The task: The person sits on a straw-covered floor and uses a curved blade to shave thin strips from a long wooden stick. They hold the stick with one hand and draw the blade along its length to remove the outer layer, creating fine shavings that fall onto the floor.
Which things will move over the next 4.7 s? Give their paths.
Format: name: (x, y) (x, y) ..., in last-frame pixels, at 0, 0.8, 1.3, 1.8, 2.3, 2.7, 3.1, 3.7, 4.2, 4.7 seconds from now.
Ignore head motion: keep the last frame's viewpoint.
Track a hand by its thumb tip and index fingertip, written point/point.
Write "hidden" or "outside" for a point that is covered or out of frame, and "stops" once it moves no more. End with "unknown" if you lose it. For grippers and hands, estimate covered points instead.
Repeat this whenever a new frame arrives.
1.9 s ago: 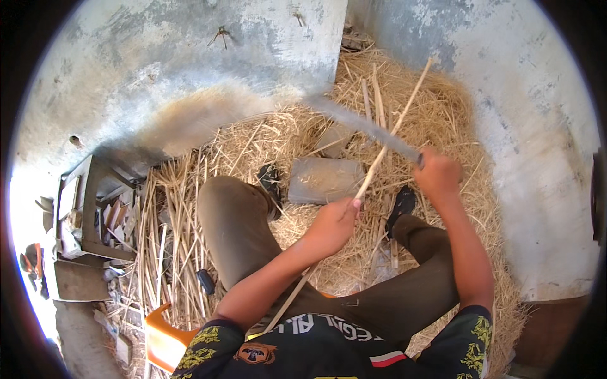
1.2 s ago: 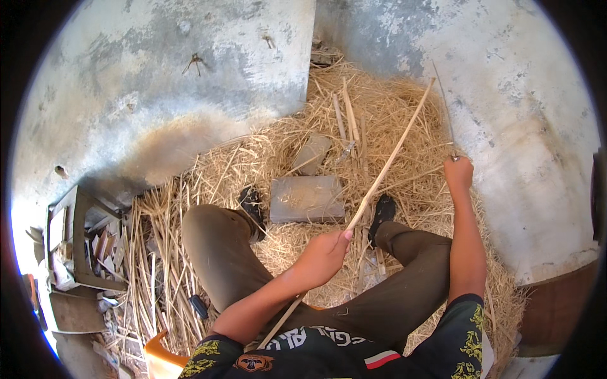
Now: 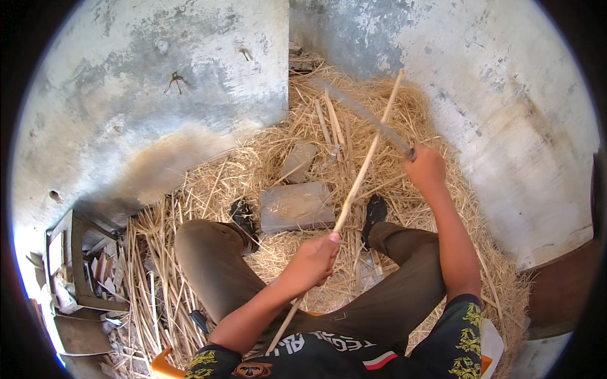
long thin wooden stick: (345, 210) (337, 203) (339, 205) (333, 198) (329, 198) (345, 201) (320, 199) (349, 205) (369, 206) (357, 216)
machete with curved handle: (377, 123) (356, 133) (358, 130) (323, 172) (339, 148) (332, 172) (309, 181) (375, 107) (386, 121) (389, 124)
left hand: (337, 234)/(331, 258) (326, 224)/(328, 242) (330, 230)/(329, 249) (318, 221)/(317, 244) (315, 221)/(315, 246) (328, 230)/(325, 255) (309, 218)/(309, 240) (330, 233)/(326, 256) (342, 246)/(336, 271) (338, 239)/(333, 260)
right hand: (408, 155)/(415, 157) (392, 161)/(399, 160) (394, 158)/(401, 159) (379, 168)/(385, 168) (379, 163)/(386, 162) (382, 177)/(386, 174) (365, 178)/(368, 172) (397, 149)/(401, 153) (415, 143)/(419, 145) (420, 152)/(423, 150)

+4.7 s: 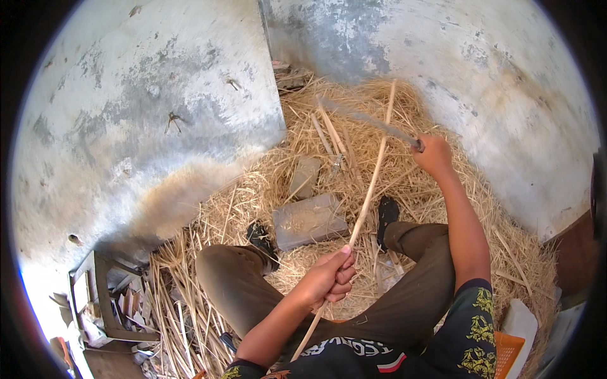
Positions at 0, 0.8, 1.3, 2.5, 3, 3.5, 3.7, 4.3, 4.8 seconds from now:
long thin wooden stick: (360, 221) (348, 214) (352, 217) (333, 224) (318, 216) (318, 227) (322, 224) (356, 227) (355, 215)
machete with curved handle: (381, 126) (347, 161) (366, 134) (332, 190) (327, 174) (343, 139) (336, 154) (423, 108) (409, 100)
left hand: (346, 245)/(343, 267) (340, 243)/(339, 266) (343, 245)/(340, 268) (330, 239)/(328, 259) (321, 241)/(313, 250) (319, 244)/(311, 253) (323, 248)/(314, 257) (343, 266)/(333, 272) (344, 256)/(336, 270)
right hand: (416, 146)/(419, 144) (393, 160)/(397, 162) (402, 156)/(407, 159) (379, 181)/(381, 178) (381, 176)/(387, 173) (378, 166)/(385, 165) (383, 171)/(390, 167) (431, 145)/(436, 151) (410, 146)/(408, 151)

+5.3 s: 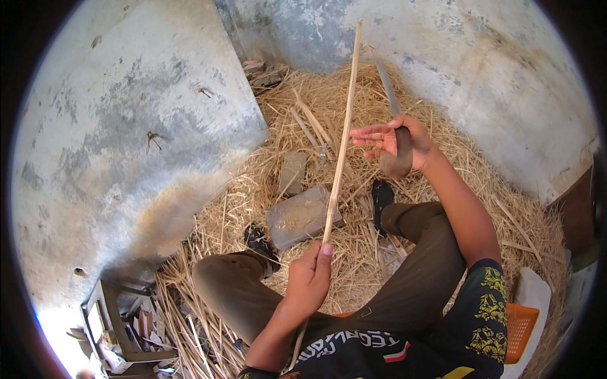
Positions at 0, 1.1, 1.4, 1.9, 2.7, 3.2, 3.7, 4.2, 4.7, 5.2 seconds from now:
long thin wooden stick: (333, 201) (317, 196) (317, 197) (314, 195) (350, 208) (335, 219) (324, 241) (310, 248) (315, 238) (341, 220)
machete with curved handle: (394, 106) (377, 122) (379, 135) (383, 102) (386, 93) (376, 101) (342, 118) (325, 137) (330, 133) (375, 104)
left hand: (327, 247)/(326, 267) (314, 242)/(314, 263) (314, 242)/(315, 263) (311, 241)/(313, 261) (337, 247)/(336, 272) (322, 233)/(325, 260) (321, 226)/(322, 249) (312, 194)/(313, 213) (315, 198)/(318, 219) (334, 227)/(335, 254)
right hand: (392, 118)/(361, 130) (383, 121)/(347, 144) (371, 140)/(352, 158) (370, 133)/(382, 152) (377, 124)/(395, 132) (372, 131)/(382, 143) (373, 142)/(381, 142) (369, 147)/(379, 148) (370, 146)/(379, 144) (390, 125)/(400, 130)

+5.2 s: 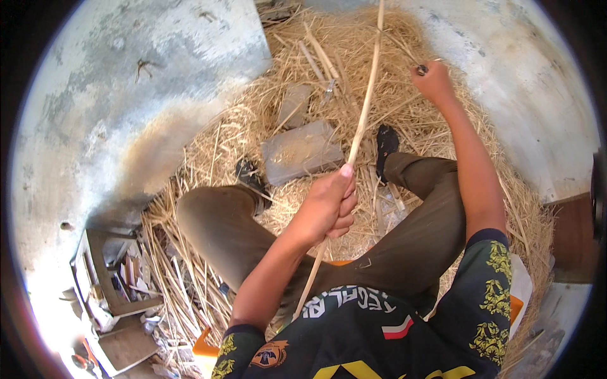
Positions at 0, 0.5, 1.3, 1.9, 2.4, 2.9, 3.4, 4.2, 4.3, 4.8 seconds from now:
long thin wooden stick: (354, 154) (389, 150) (372, 147) (328, 154) (328, 150) (349, 140) (354, 147) (322, 126) (322, 127) (329, 138)
machete with curved handle: (398, 45) (450, 20) (449, 23) (358, 45) (344, 69) (417, 50) (444, 39) (316, 111) (314, 110) (358, 26)
left hand: (346, 162)/(342, 194) (362, 199)/(353, 232) (362, 182)/(356, 200) (329, 188)/(318, 194) (316, 217)/(305, 226) (291, 262)/(284, 266) (328, 219)/(319, 223) (325, 138)/(322, 151) (322, 137)/(320, 150) (328, 150)/(328, 159)
right hand: (411, 70)/(421, 78) (448, 58)/(452, 70) (449, 65)/(452, 78) (400, 78)/(408, 82) (402, 73)/(409, 79) (427, 76)/(434, 79) (425, 39)/(409, 50) (370, 112)/(375, 104) (367, 110)/(372, 101) (386, 61)/(394, 63)

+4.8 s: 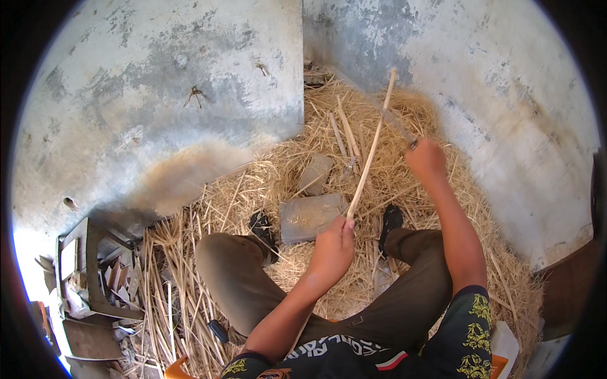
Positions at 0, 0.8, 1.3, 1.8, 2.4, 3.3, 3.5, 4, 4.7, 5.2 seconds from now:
long thin wooden stick: (351, 212) (336, 208) (330, 206) (344, 210) (354, 210) (360, 213) (348, 215) (341, 216) (363, 227) (345, 220)
machete with curved handle: (387, 116) (329, 177) (319, 175) (339, 147) (339, 160) (355, 166) (346, 162) (356, 139) (385, 128) (356, 153)
left hand: (349, 222)/(346, 230) (338, 216)/(338, 226) (331, 213)/(332, 226) (340, 216)/(343, 231) (348, 230)/(349, 249) (357, 239)/(354, 249) (346, 237)/(340, 244) (339, 234)/(335, 242) (354, 241)/(350, 250) (345, 244)/(339, 256)
right hand: (404, 150)/(410, 152) (376, 182)/(379, 175) (368, 185)/(373, 180) (378, 169)/(385, 168) (387, 180)/(391, 176) (404, 172)/(410, 170) (391, 182)/(395, 179) (392, 164)/(398, 162) (408, 160)/(413, 164) (399, 157)/(406, 157)

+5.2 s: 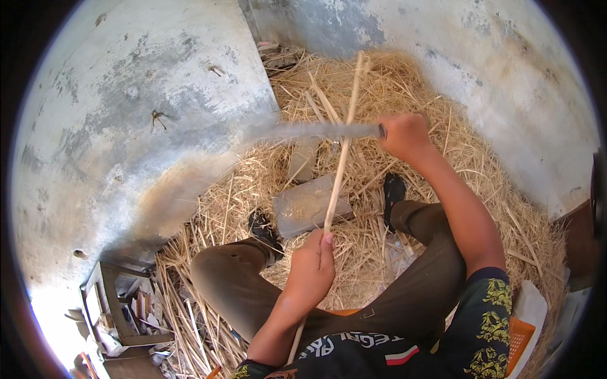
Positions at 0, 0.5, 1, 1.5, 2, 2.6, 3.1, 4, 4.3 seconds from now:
long thin wooden stick: (331, 210) (349, 206) (354, 202) (370, 204) (379, 197) (351, 194) (380, 196) (340, 215) (345, 221)
machete with curved handle: (337, 130) (371, 121) (374, 104) (421, 74) (441, 56) (349, 103) (420, 83) (368, 98) (369, 104)
left hand: (334, 238)/(332, 250) (341, 247)/(337, 257) (346, 244)/(343, 257) (361, 257)/(355, 267) (362, 241)/(364, 259) (341, 236)/(347, 256) (364, 251)/(365, 273) (341, 239)/(333, 245) (344, 244)/(337, 250)
right hand: (386, 124)/(394, 122) (417, 118)/(421, 116) (417, 108)/(420, 107) (435, 103)/(439, 105) (445, 103)/(445, 110) (397, 115)/(402, 114) (428, 105)/(434, 104) (404, 133)/(410, 132) (401, 142)/(407, 141)

